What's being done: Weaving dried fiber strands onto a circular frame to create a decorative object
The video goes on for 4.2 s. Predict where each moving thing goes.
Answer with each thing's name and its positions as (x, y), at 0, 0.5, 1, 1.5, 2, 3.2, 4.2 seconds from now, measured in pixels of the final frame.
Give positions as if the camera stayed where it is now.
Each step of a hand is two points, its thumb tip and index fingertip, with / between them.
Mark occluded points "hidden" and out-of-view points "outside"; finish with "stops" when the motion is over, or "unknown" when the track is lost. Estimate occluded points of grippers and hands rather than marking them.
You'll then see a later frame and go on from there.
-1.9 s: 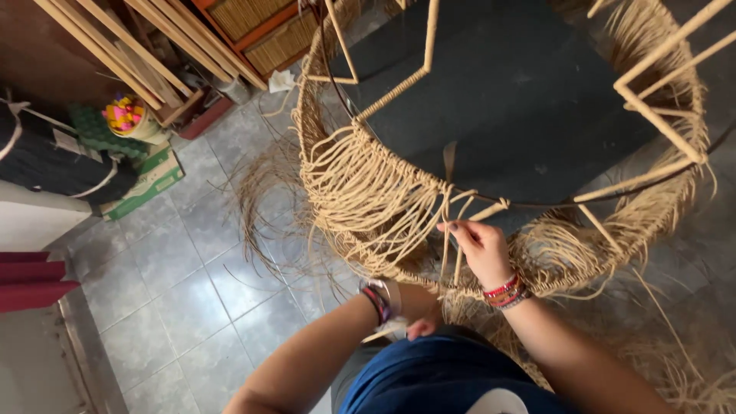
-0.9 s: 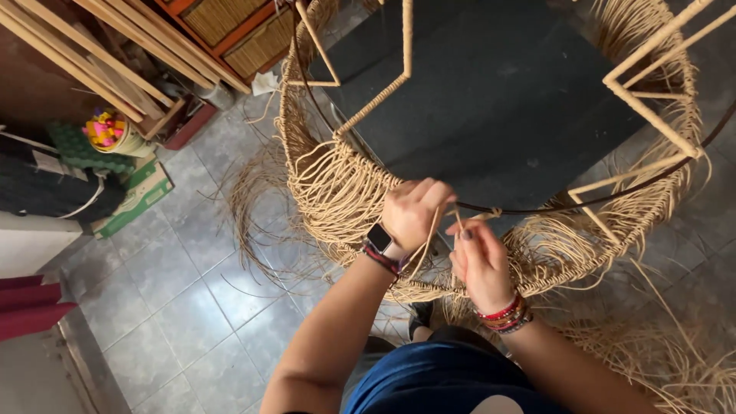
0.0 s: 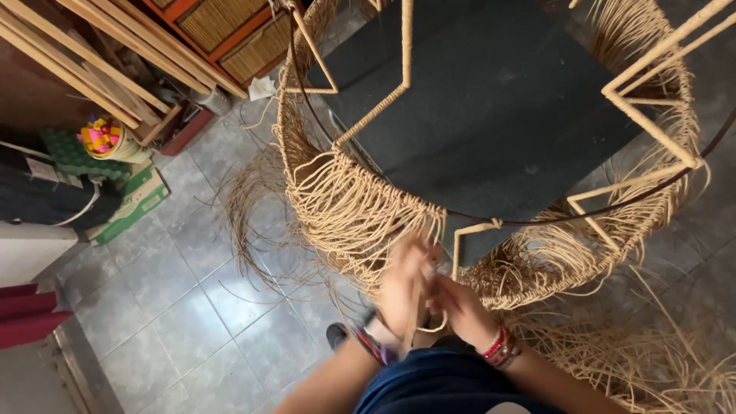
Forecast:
tan dried fiber strand: (419, 287) (429, 235) hidden hidden hidden hidden hidden
left hand: (418, 247)/(427, 232) (448, 241)/(451, 221) (346, 295)/(354, 289) outside outside outside outside
right hand: (436, 291)/(433, 298) (450, 209)/(445, 203) (448, 292)/(447, 265) outside outside outside outside

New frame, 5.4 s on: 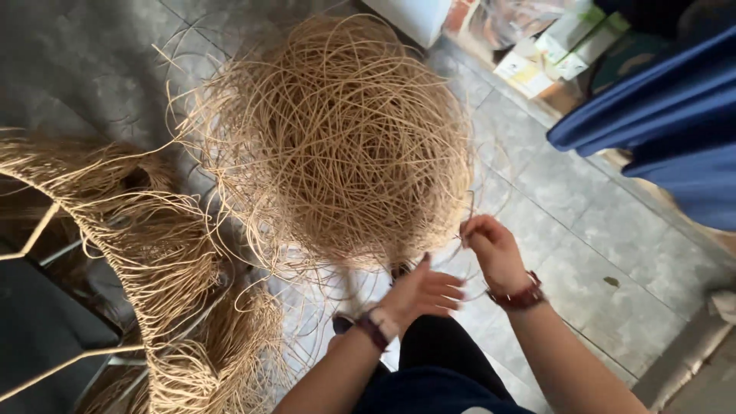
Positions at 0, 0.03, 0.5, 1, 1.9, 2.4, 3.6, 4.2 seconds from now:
tan dried fiber strand: (471, 219) (474, 227) (515, 314) (487, 375) (368, 351) (293, 302) (219, 172) (114, 153)
left hand: (427, 259)/(454, 279) (435, 257)/(470, 281) (498, 273)/(508, 279) (421, 274)/(436, 271) (313, 314)/(315, 323) (256, 256)/(270, 261) (109, 122)/(104, 123) (108, 148)/(130, 155)
right hand: (468, 241)/(464, 233) (471, 251)/(467, 245) (554, 350)/(525, 347) (529, 410)/outside (375, 344)/(382, 349) (293, 282)/(295, 295) (283, 202)/(286, 201) (100, 157)/(114, 128)

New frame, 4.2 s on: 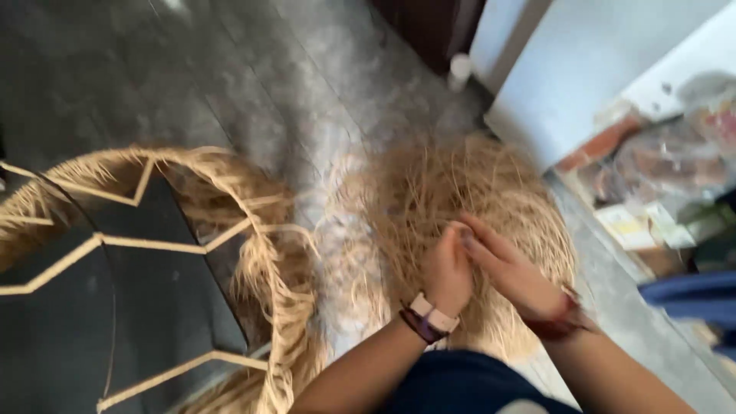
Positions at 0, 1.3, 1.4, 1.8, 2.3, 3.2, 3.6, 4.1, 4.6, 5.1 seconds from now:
tan dried fiber strand: (462, 239) (440, 266) (468, 267) (493, 269) (524, 310) outside outside outside outside outside
left hand: (463, 236)/(471, 243) (449, 290)/(458, 285) (436, 265)/(452, 258) (387, 220)/(405, 221) (527, 330)/(543, 357) outside outside (492, 409)/outside outside outside
right hand: (467, 243)/(455, 219) (460, 247)/(456, 257) (478, 263)/(484, 278) (536, 284)/(522, 295) (526, 282)/(497, 279) outside outside outside outside outside

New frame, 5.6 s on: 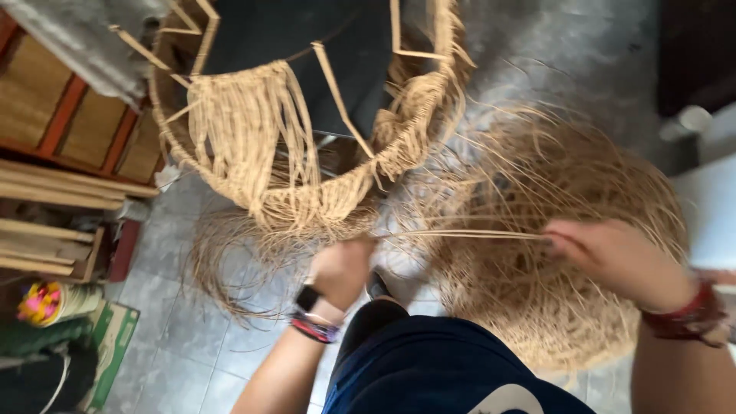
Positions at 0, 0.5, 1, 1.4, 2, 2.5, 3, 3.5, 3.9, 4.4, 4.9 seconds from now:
tan dried fiber strand: (462, 233) (347, 195) (298, 176) (292, 149) (301, 106) (304, 92) (303, 77) (309, 77) (317, 76) (305, 73) (308, 84)
left hand: (376, 248)/(374, 248) (286, 228)/(284, 222) (275, 198)/(267, 211) (266, 183)/(260, 194) (265, 132)/(267, 134) (262, 90)/(248, 80) (315, 90)/(306, 71) (322, 99)/(326, 101) (313, 68)/(315, 65) (326, 86)/(317, 77) (335, 108)/(338, 100)
right hand: (545, 248)/(540, 254) (408, 177)/(411, 190) (338, 165)/(330, 161) (331, 130)/(322, 131) (348, 80)/(335, 88) (330, 51)/(321, 57) (294, 58)/(304, 65) (310, 74)/(293, 45) (334, 86)/(333, 85) (322, 72)/(320, 80) (309, 76)/(309, 79)

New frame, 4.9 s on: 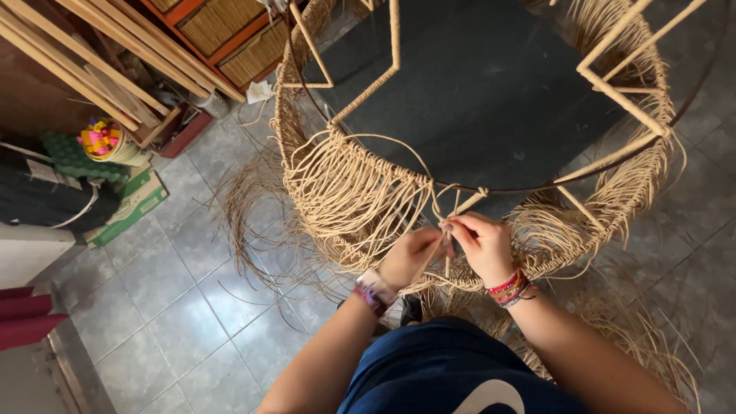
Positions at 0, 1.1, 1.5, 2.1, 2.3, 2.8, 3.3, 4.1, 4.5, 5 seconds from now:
tan dried fiber strand: (438, 215) (436, 227) (438, 229) (435, 231) (430, 224) (433, 220) (430, 216) (434, 229) (424, 213) (417, 183)
left hand: (447, 256)/(456, 248) (445, 279)/(445, 278) (436, 297)/(434, 304) (408, 283)/(396, 287) (428, 250)/(423, 265) (402, 290)/(392, 302) (425, 243)/(422, 262) (429, 234)/(424, 202) (446, 193)/(446, 179) (436, 136)/(430, 142)
right hand: (446, 219)/(444, 220) (439, 215)/(435, 217) (436, 217)/(433, 219) (435, 221)/(435, 220) (431, 222)/(431, 221) (434, 222)/(429, 222) (433, 220)/(430, 220) (440, 218)/(426, 225) (455, 210)/(448, 209) (455, 233)/(441, 233)

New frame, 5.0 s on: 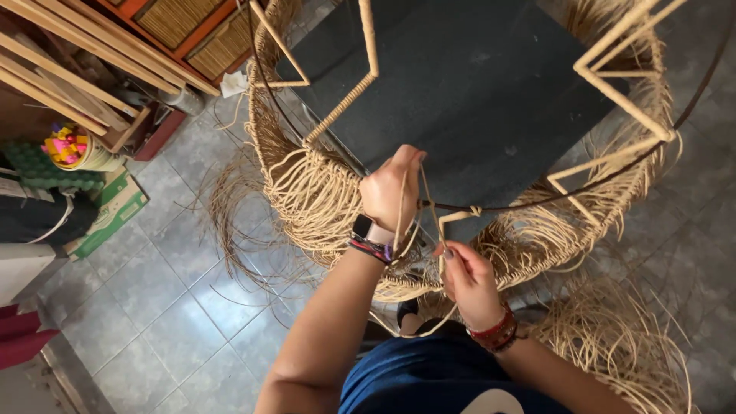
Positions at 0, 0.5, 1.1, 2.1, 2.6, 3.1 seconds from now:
tan dried fiber strand: (405, 201) (416, 272) (414, 237) hidden hidden hidden
left hand: (423, 151)/(416, 156) (432, 242)/(431, 242) (411, 233)/(413, 232) (321, 287)/(321, 281) outside outside
right hand: (448, 252)/(434, 252) (457, 257)/(443, 258) (431, 204)/(424, 196) (419, 373)/(424, 347) outside outside

